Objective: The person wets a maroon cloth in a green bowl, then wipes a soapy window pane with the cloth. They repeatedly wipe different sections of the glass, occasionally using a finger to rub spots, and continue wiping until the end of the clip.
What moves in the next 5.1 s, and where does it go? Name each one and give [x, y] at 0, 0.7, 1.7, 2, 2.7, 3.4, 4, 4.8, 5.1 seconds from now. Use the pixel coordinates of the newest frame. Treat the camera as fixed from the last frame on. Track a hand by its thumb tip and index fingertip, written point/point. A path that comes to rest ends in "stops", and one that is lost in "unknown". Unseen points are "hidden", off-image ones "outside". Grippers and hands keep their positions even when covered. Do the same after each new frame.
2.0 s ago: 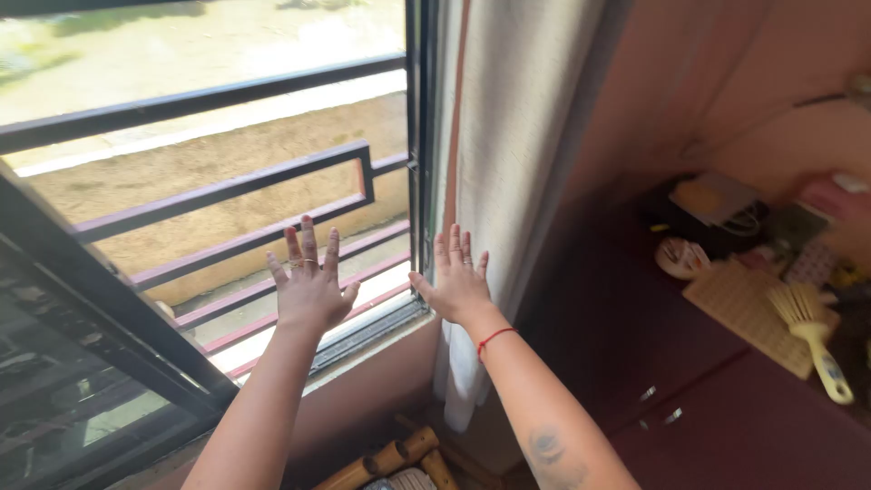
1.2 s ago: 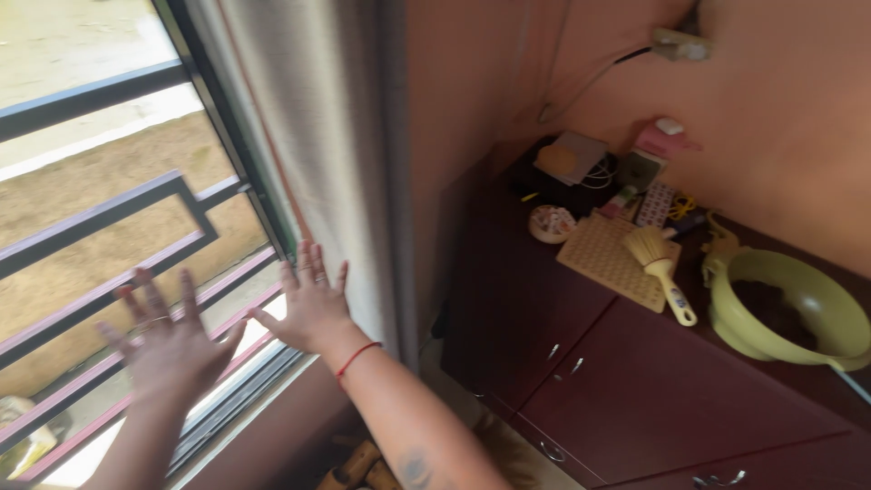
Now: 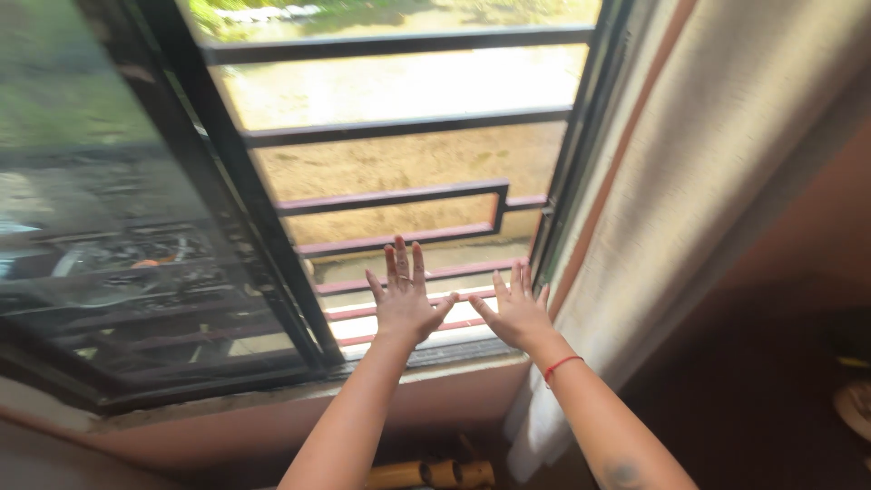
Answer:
left hand: [459, 297]/[414, 245] [361, 249]/[388, 299] [579, 252]/[570, 311] outside/[810, 441] outside outside outside outside outside
right hand: [468, 300]/[497, 274] [502, 237]/[489, 305] [683, 294]/[636, 355] outside outside outside outside outside outside

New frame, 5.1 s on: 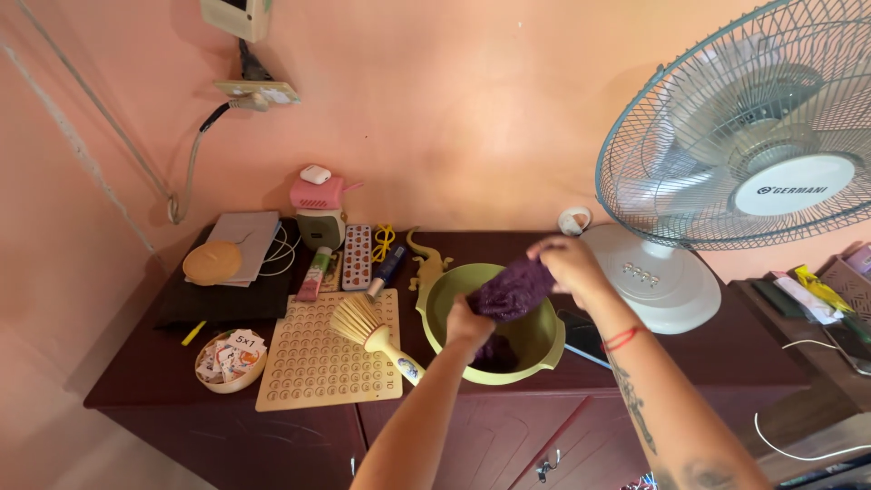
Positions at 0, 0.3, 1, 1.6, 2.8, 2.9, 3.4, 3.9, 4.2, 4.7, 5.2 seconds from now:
maroon cloth: [512, 293] [513, 302] [499, 298] [501, 307] [493, 322] [489, 321] [526, 292] [530, 291] [533, 291] [537, 291] [507, 290]
left hand: [490, 322]/[476, 298] [510, 297]/[513, 260] [464, 275]/[482, 297] [509, 288]/[501, 279] [512, 307]/[513, 314] [516, 301]/[516, 309] [554, 266]/[532, 288] [552, 288]/[535, 294] [539, 276]/[523, 278] [573, 266]/[560, 277] [493, 259]/[493, 270]
right hand: [544, 258]/[531, 256] [525, 282]/[509, 292] [523, 281]/[510, 282] [521, 291]/[488, 305] [483, 316]/[491, 312] [484, 314]/[489, 314] [494, 339]/[488, 336] [482, 332]/[484, 323] [477, 320]/[478, 321] [520, 283]/[496, 299] [500, 281]/[511, 287]

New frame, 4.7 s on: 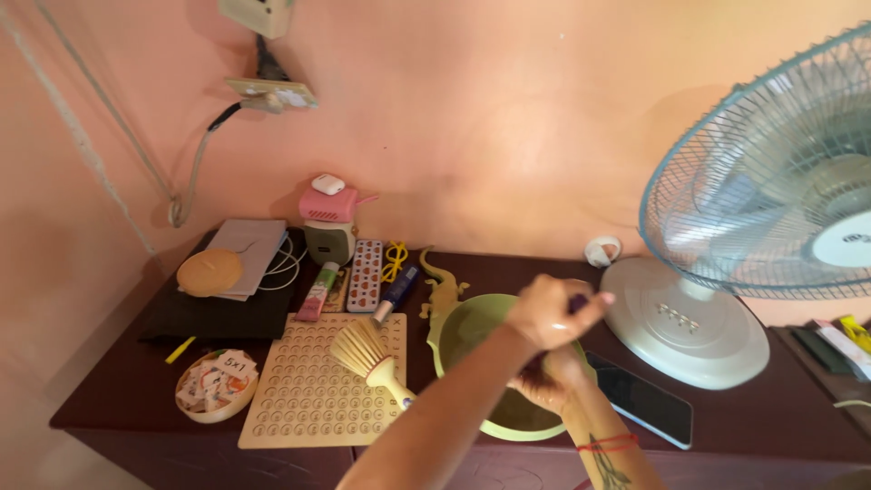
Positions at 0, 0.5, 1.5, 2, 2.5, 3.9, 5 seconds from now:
maroon cloth: [565, 327] [530, 323] [530, 320] [530, 318] outside hidden hidden
left hand: [608, 300]/[590, 312] [510, 284]/[510, 296] [580, 339]/[557, 348] [510, 269]/[513, 278] outside unknown
right hand: [542, 314]/[514, 331] [521, 312]/[532, 320] [493, 379]/[484, 367] [553, 304]/[571, 293] [221, 395]/[193, 407] unknown

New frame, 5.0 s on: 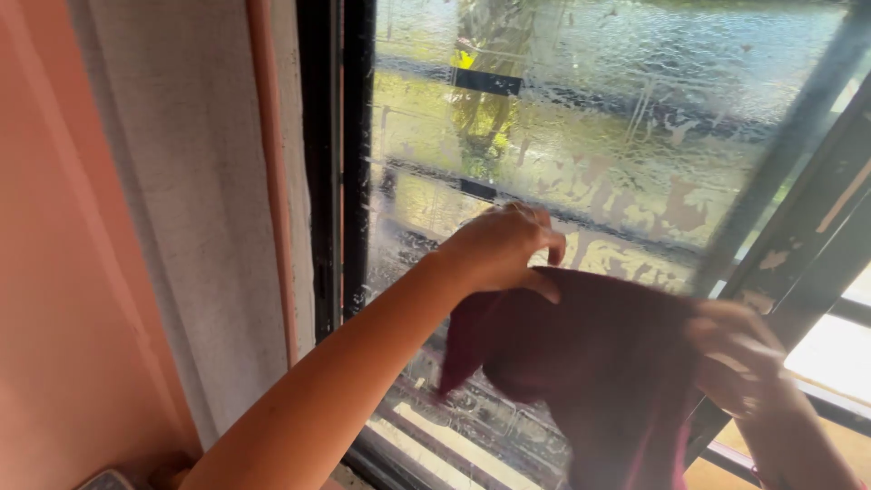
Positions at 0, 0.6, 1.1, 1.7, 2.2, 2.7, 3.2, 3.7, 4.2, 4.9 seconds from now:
maroon cloth: [585, 361] [704, 324] [772, 158] [624, 294] [726, 213] [694, 261] [697, 253] [721, 242] [770, 205] [737, 232]
left hand: [554, 297]/[552, 261] [605, 276]/[632, 234] [571, 293]/[600, 260] [575, 270]/[584, 222] [581, 271]/[595, 225] [589, 273]/[604, 227] [599, 272]/[614, 235] [599, 273]/[612, 232] [604, 263]/[618, 220] [610, 269]/[625, 225]
right hand: [711, 336]/[694, 323] [630, 264]/[682, 213] outside [649, 263]/[685, 214] [768, 99]/[831, 37] [727, 178]/[766, 149] [741, 173]/[783, 136] [746, 141]/[817, 81] [809, 87]/outside [769, 142]/[863, 79]

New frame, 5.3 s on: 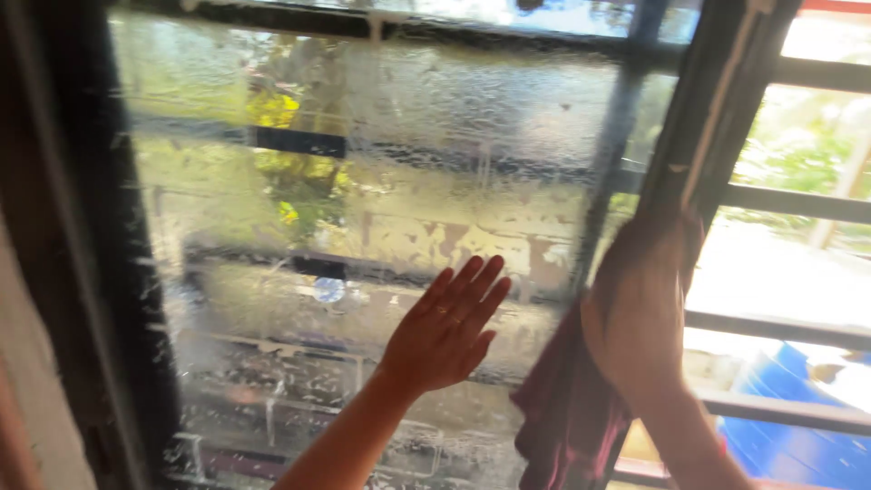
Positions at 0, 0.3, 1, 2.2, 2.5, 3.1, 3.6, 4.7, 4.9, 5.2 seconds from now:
maroon cloth: [585, 374] [632, 257] [615, 315] [607, 369] [610, 361] [650, 339] [679, 318] [677, 322] [679, 370] [690, 363]
left hand: [490, 331]/[503, 280] [492, 328]/[505, 276] [490, 323]/[501, 273] [650, 214]/[653, 187] [668, 161]/[646, 144] [642, 156]/[652, 141] [643, 161]/[656, 146] [636, 164]/[663, 135] [637, 153]/[673, 106] [560, 124]/[580, 71]
right hand: [587, 300]/[624, 252] [644, 147]/[714, 70] [634, 216]/[674, 151] [627, 297]/[663, 227] [634, 273]/[679, 198] [688, 255]/[691, 198] [710, 183]/[714, 131] [725, 193]/[734, 98] [703, 261]/[710, 170] [701, 223]/[699, 179]

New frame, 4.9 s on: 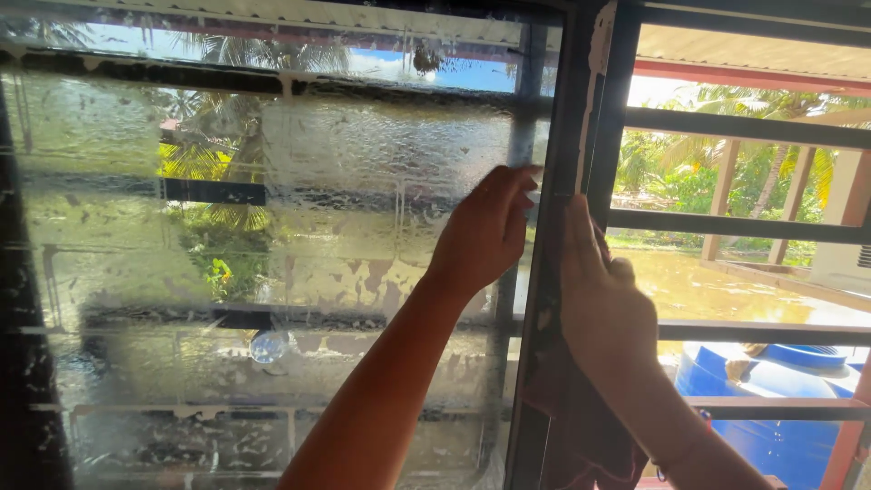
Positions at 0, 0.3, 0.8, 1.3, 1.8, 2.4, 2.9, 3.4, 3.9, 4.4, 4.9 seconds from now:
maroon cloth: [578, 388] [585, 380] [484, 280] [494, 291] [478, 346] [490, 429] [482, 427] [475, 420] stops
left hand: [519, 200]/[539, 162] [453, 179]/[462, 136] [366, 229]/[369, 175] [362, 225]/[367, 172] [366, 229]/[372, 187] [476, 244]/[473, 243] [464, 225]/[459, 222] [459, 231]/[457, 230] [456, 224]/[451, 224] [458, 230]/[459, 223] [456, 218]/[459, 211]
right hand: [586, 288]/[578, 212] [577, 256]/[570, 220] [477, 192]/[489, 130] [494, 186]/[511, 125] [485, 273]/[476, 218] [494, 409]/[476, 366] stops

